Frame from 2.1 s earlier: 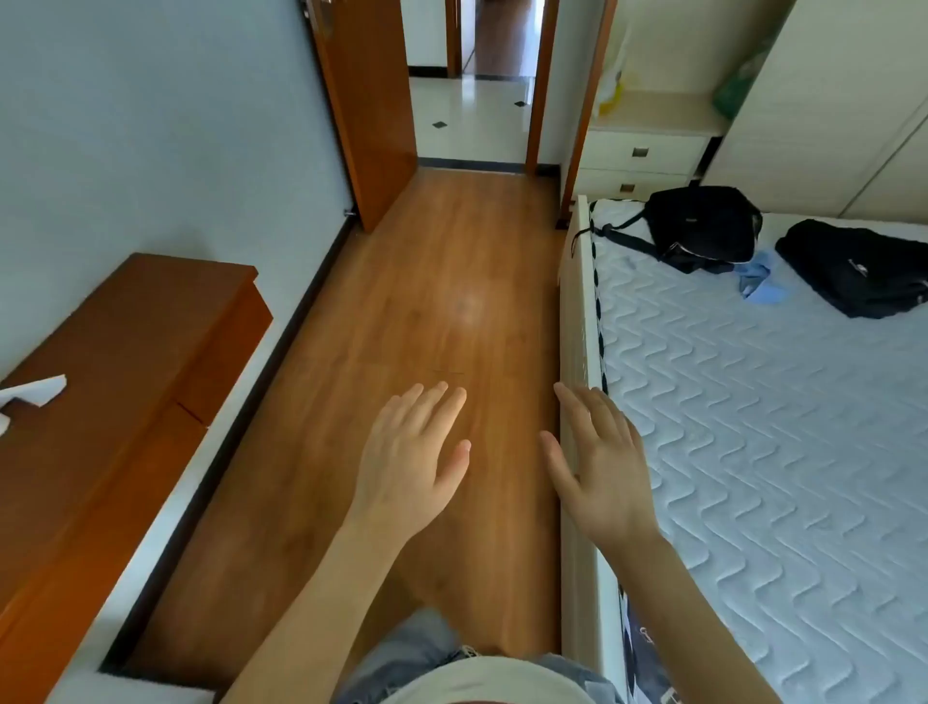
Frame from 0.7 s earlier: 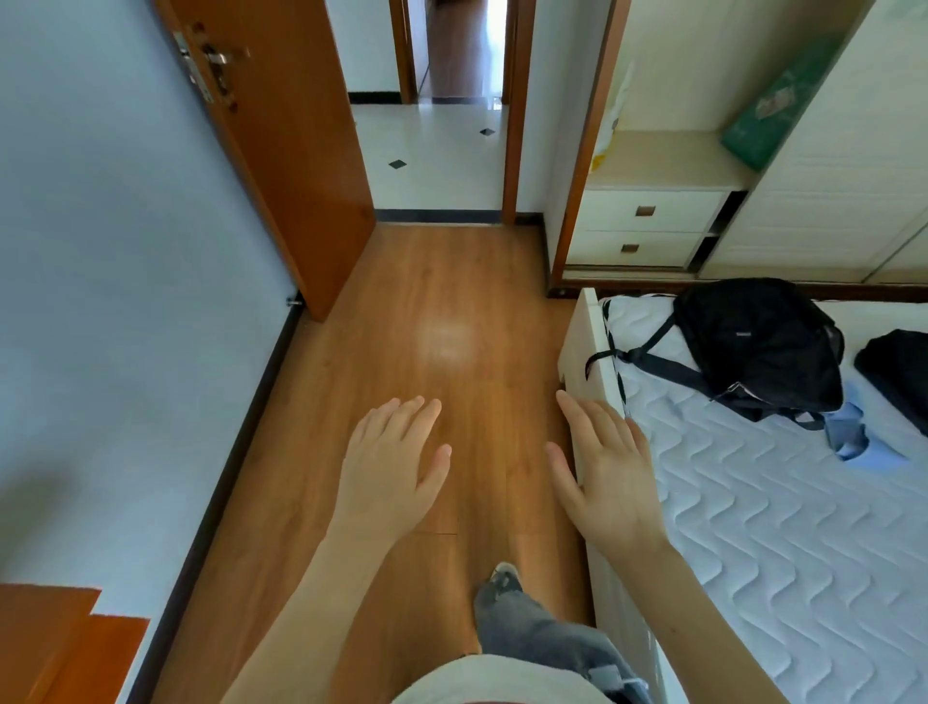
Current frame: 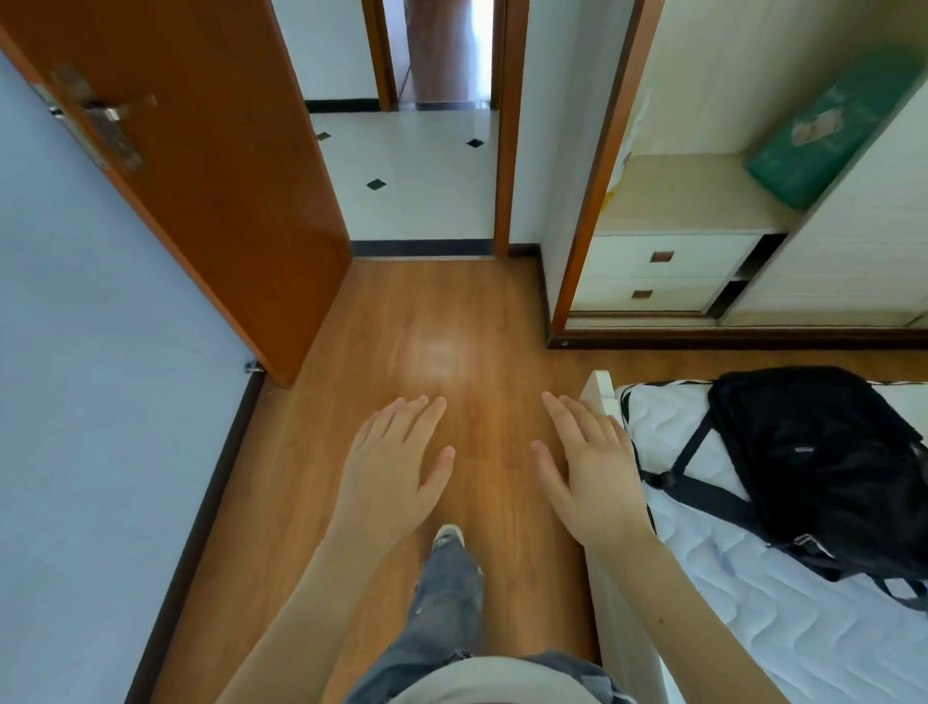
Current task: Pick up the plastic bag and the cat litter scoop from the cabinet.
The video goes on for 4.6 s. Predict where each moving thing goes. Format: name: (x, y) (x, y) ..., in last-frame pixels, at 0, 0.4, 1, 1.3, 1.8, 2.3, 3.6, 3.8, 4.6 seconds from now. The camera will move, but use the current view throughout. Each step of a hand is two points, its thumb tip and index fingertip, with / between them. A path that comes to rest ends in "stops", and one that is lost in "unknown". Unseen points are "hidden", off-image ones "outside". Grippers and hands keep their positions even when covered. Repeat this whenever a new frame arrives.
white printed cat litter sack: (625, 152) (625, 152) (625, 152) (625, 152) (625, 152) (625, 152) (608, 104) (606, 116) (617, 111)
left hand: (445, 446)/(435, 404) (453, 243)/(451, 222) (583, 155)/(584, 140) (634, 145)/(635, 139) (694, 107)/(708, 102) (731, 102)/(733, 99) (663, 78)/(654, 71) (647, 85)/(631, 85) (669, 96)/(671, 88)
right hand: (540, 439)/(549, 396) (529, 259)/(544, 237) (637, 155)/(650, 146) (676, 139)/(688, 135) (724, 99)/(739, 105) (767, 89)/(777, 93) (698, 43)/(690, 42) (692, 49)/(683, 43) (655, 91)/(661, 92)

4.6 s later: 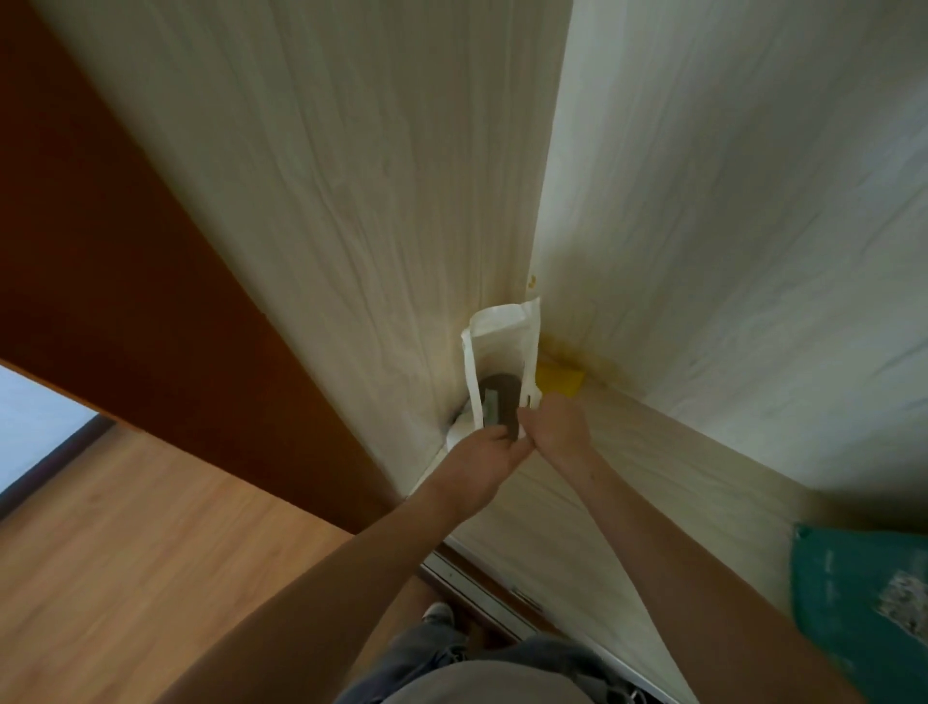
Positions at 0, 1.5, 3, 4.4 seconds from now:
gray-blue litter scoop: (492, 406) (494, 424) (656, 383) (606, 393)
white printed cat litter sack: (497, 377) (501, 376) (512, 420) hidden
left hand: (498, 459)/(523, 439) (500, 418)/(493, 403) (604, 471)/(618, 407) unknown
right hand: (521, 410)/(532, 419) (558, 411)/(549, 427) (620, 407)/(589, 412) (598, 412)/(575, 419)

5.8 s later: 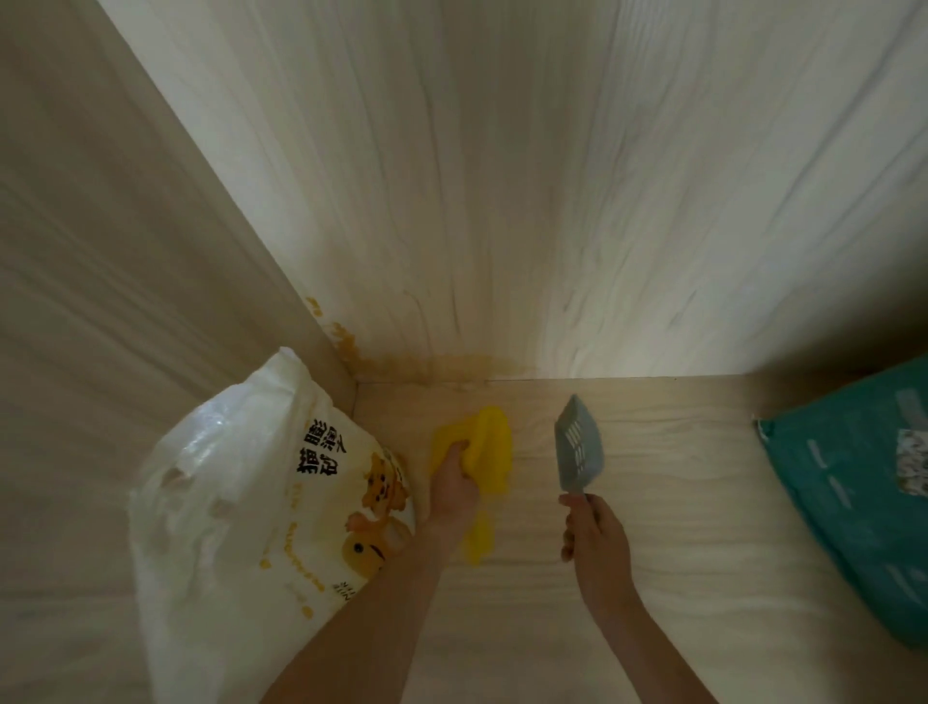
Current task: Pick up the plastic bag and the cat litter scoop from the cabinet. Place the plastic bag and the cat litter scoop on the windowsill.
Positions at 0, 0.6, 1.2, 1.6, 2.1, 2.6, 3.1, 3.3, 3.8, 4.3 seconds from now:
yellow plastic bag: (478, 456) (759, 250) outside (866, 627) hidden hidden hidden hidden hidden hidden
gray-blue litter scoop: (579, 457) (912, 305) outside outside hidden hidden hidden hidden hidden hidden
left hand: (462, 475)/(468, 441) (546, 431)/(541, 276) (473, 609)/(502, 546) (340, 593)/(463, 547) (708, 623)/(632, 560) unknown
right hand: (571, 496)/(558, 513) (841, 395)/(848, 403) outside/(796, 420) outside outside unknown

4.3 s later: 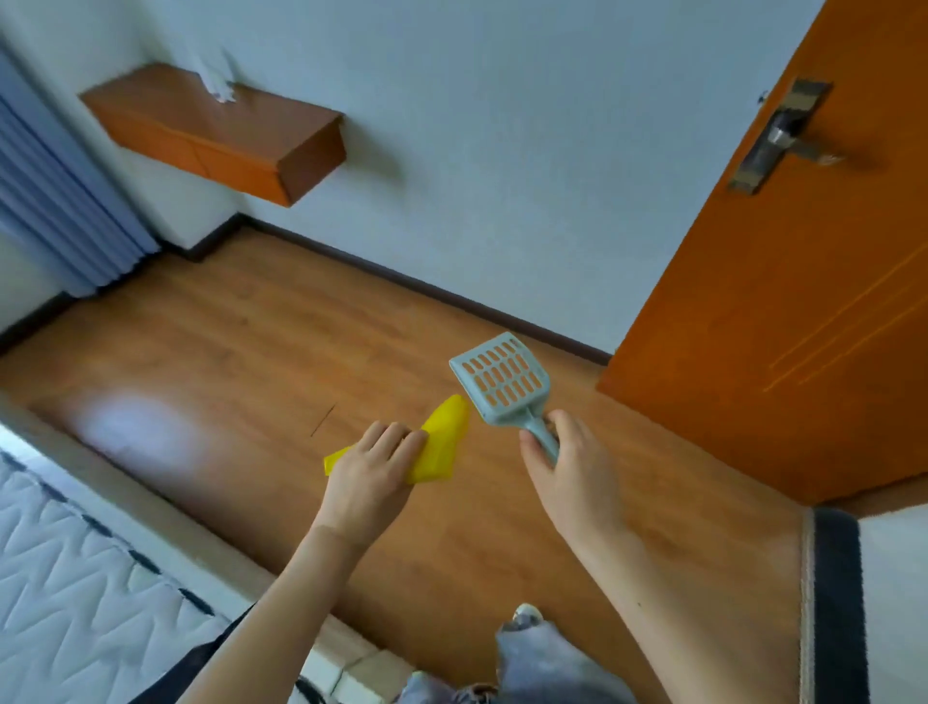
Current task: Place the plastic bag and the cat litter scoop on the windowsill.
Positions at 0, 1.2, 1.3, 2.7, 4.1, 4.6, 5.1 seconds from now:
yellow plastic bag: (428, 444) (56, 191) (31, 172) outside outside outside outside
gray-blue litter scoop: (509, 389) (124, 179) (98, 166) outside outside outside outside
left hand: (399, 476)/(417, 450) (91, 256)/(84, 233) (63, 238)/(58, 216) outside outside outside outside
right hand: (524, 431)/(538, 437) (136, 183)/(144, 185) (112, 167)/(120, 168) outside outside outside outside

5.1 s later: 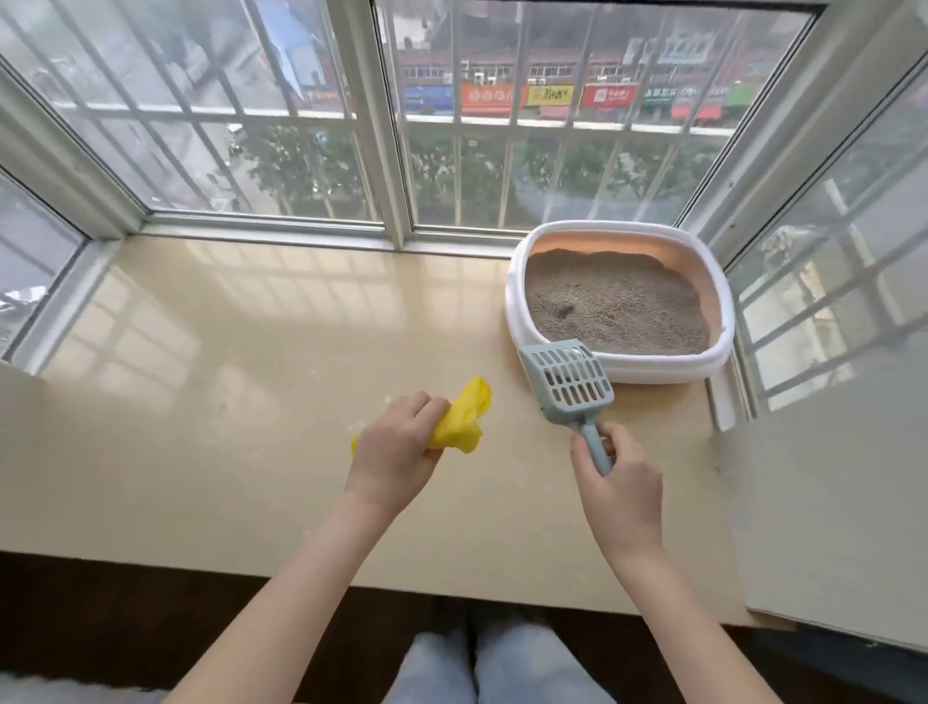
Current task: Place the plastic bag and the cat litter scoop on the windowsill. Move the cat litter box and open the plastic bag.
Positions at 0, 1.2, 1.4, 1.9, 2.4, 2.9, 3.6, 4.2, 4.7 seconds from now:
yellow plastic bag: (457, 420) (486, 454) (529, 470) (586, 513) (590, 515) (628, 505) stops
gray-blue litter scoop: (571, 392) (532, 427) (581, 446) (673, 502) (669, 499) stops
white and orange litter box: (619, 302) (619, 302) (619, 302) (619, 302) (619, 302) (619, 302) (618, 309) (574, 309) (526, 312)
left hand: (432, 445)/(441, 422) (491, 433)/(479, 414) (538, 450)/(531, 430) (597, 493)/(587, 473) (596, 495)/(575, 453) (546, 356)/(556, 324) (511, 316)/(517, 318) (477, 328)/(483, 329) (435, 353)/(443, 352)
right hand: (578, 438)/(581, 440) (524, 452)/(530, 454) (572, 472)/(578, 475) (667, 528)/(675, 532) (662, 525)/(682, 528) (595, 356)/(614, 338) (507, 335)/(518, 327) (476, 349)/(486, 341) (442, 372)/(452, 365)

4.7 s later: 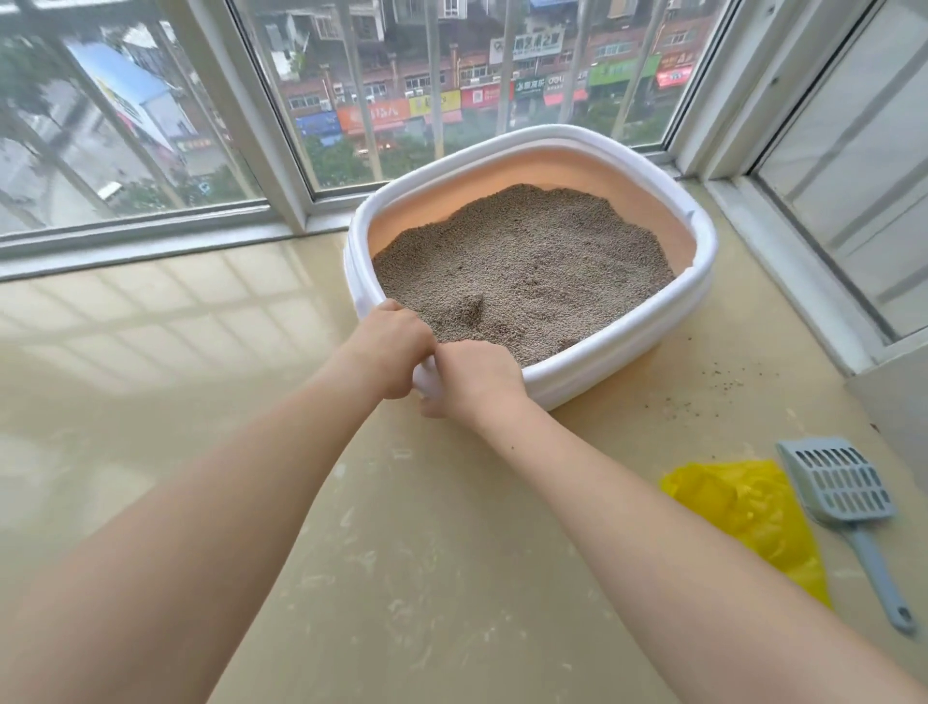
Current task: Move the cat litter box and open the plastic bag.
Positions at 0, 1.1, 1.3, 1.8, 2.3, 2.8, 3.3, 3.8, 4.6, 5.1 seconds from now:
yellow plastic bag: (751, 518) (751, 518) (751, 518) (751, 518) (751, 518) (751, 518) (751, 518) (751, 518) (715, 575) (746, 582)
gray-blue litter scoop: (845, 496) (845, 496) (845, 496) (845, 496) (845, 496) (845, 496) (845, 496) (845, 496) (831, 458) (831, 480)
white and orange litter box: (529, 266) (426, 349) (408, 374) (411, 390) (415, 410) (419, 434) (411, 441) stops
left hand: (405, 367)/(417, 362) (353, 543)/(323, 501) (382, 590)/(342, 549) (263, 434)/(205, 382) (236, 500)/(207, 427) (262, 530)/(228, 468) (523, 480)/(524, 457) (778, 524)/(762, 471) (746, 542)/(725, 478) (774, 533)/(749, 524)
right hand: (426, 396)/(439, 379) (478, 549)/(492, 499) (504, 561)/(503, 503) (509, 407)/(530, 336) (566, 432)/(546, 357) (556, 453)/(549, 394) (637, 466)/(633, 424) (862, 531)/(895, 487) (860, 510)/(862, 476) (858, 515)/(845, 487)

